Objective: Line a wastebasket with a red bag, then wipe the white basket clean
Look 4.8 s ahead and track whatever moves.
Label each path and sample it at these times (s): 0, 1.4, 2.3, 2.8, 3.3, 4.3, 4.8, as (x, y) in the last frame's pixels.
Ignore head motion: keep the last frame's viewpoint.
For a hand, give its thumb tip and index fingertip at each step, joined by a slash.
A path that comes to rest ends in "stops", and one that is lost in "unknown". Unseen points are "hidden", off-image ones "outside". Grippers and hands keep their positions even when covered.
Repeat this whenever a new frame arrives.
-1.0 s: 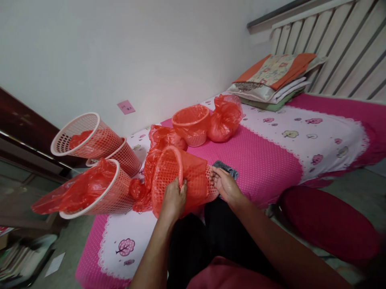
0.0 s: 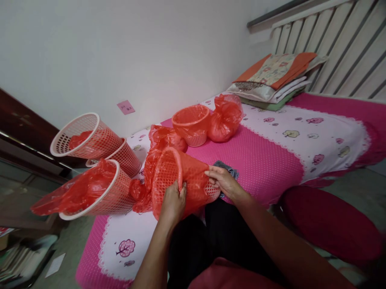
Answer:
left hand: (184, 183)/(184, 191) (183, 183)/(183, 190) (184, 182)/(183, 190) (185, 184)/(184, 192) (185, 189)/(186, 196) (195, 187)/(188, 199) (186, 182)/(181, 192)
right hand: (205, 172)/(206, 174) (207, 179)/(208, 179) (206, 174)/(211, 178) (209, 172)/(210, 173) (209, 174)/(211, 176) (214, 165)/(212, 162) (216, 169)/(214, 167)

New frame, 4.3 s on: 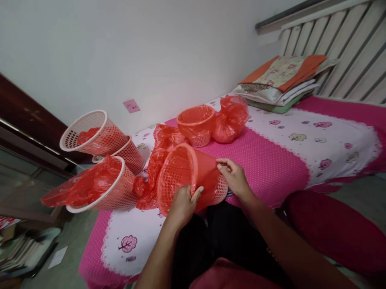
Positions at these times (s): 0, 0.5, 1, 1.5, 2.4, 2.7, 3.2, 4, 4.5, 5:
pink mesh wastebasket: (191, 180) (190, 175) (183, 169) (184, 170) (179, 170) (178, 168) (181, 175) (181, 177) stops
red plastic liner bag: (188, 178) (189, 173) (183, 166) (184, 166) (177, 166) (177, 165) (180, 173) stops
left hand: (200, 186)/(193, 197) (191, 180)/(186, 190) (197, 185)/(195, 189) (182, 197)/(182, 180) (181, 182)/(180, 189) (173, 178)/(175, 184) (181, 197)/(176, 209) (182, 180)/(177, 167) (184, 183)/(184, 187) (184, 170)/(178, 163)
right hand: (219, 165)/(217, 162) (221, 169)/(219, 167) (224, 168)/(223, 163) (198, 188)/(196, 187) (211, 166)/(209, 154) (210, 173)/(210, 170) (210, 168)/(208, 161) (194, 187)/(186, 182) (210, 173)/(209, 177) (202, 179)/(205, 184)

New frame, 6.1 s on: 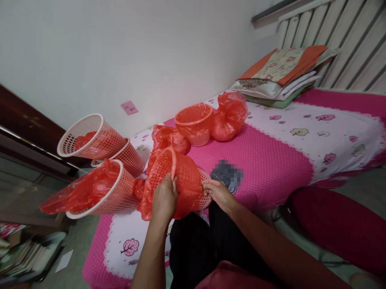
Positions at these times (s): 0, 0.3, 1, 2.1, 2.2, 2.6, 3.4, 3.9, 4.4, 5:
pink mesh wastebasket: (179, 183) (180, 183) (181, 183) (181, 181) (182, 181) (176, 169) (180, 180) stops
red plastic liner bag: (178, 180) (177, 180) (178, 181) (179, 175) (181, 174) (175, 167) (177, 178) stops
left hand: (173, 179)/(175, 183) (175, 185)/(176, 188) (178, 192)/(181, 196) (182, 177)/(182, 176) (181, 176)/(183, 178) (178, 184)/(180, 188) (171, 190)/(174, 194) (169, 191)/(171, 192) (170, 192)/(173, 196) (171, 191)/(174, 192)
right hand: (201, 185)/(201, 185) (200, 176)/(204, 179) (206, 170)/(209, 165) (206, 157)/(204, 155) (211, 161)/(212, 164) (209, 166)/(205, 174) (200, 176)/(201, 178) (198, 172)/(200, 174) (195, 169)/(201, 170) (195, 178)/(200, 176)

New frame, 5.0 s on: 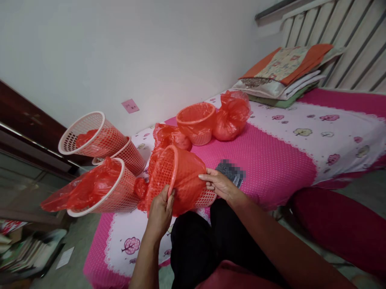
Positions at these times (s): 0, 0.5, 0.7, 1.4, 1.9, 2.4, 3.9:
left hand: (173, 191)/(176, 192) (173, 188)/(175, 193) (173, 185)/(175, 190) (173, 182)/(175, 188) (174, 186)/(177, 189) (184, 190)/(181, 201) (182, 186)/(172, 163)
right hand: (198, 178)/(202, 175) (203, 168)/(203, 174) (195, 181)/(198, 183) (195, 188)/(198, 189) (201, 180)/(197, 166) (192, 191)/(184, 174) (190, 164)/(182, 168)

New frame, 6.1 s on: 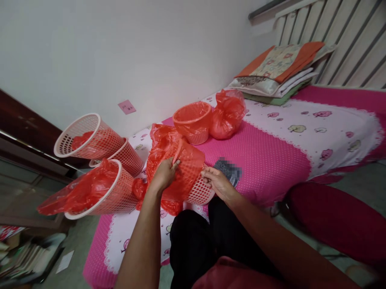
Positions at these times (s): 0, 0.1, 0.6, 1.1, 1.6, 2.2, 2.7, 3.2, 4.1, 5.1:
pink mesh wastebasket: hidden (185, 173) (185, 171) (183, 171) (183, 175) (182, 178) (184, 184) stops
red plastic liner bag: (180, 170) (181, 170) (182, 169) (181, 169) (181, 171) (178, 175) (180, 182) (178, 181) (181, 176) (182, 177)
right hand: (199, 172)/(203, 174) (199, 172)/(200, 172) (196, 184)/(196, 180) (201, 173)/(201, 177) (205, 163)/(204, 172) (204, 163)/(207, 160) (190, 165)/(177, 167) (185, 167)/(181, 170) (213, 158)/(211, 169) (204, 169)/(204, 178)

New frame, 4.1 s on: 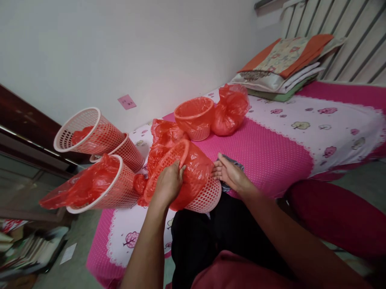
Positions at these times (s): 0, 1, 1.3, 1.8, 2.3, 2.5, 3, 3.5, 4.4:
red plastic liner bag: (183, 172) (184, 172) (183, 172) (182, 174) (183, 174) (183, 173) (182, 177) (180, 171) (175, 177)
left hand: (184, 166)/(183, 171) (183, 166)/(183, 171) (183, 165)/(183, 170) (181, 170)/(182, 174) (182, 170)/(182, 173) (183, 170)/(182, 174) (188, 187)/(189, 190) (181, 181)/(179, 188) (176, 187)/(164, 167)
right hand: (215, 153)/(213, 165) (206, 165)/(206, 174) (198, 180)/(206, 185) (207, 158)/(209, 168) (207, 166)/(210, 167) (216, 155)/(217, 152) (202, 162)/(198, 164) (199, 165)/(193, 158) (181, 192)/(181, 168)

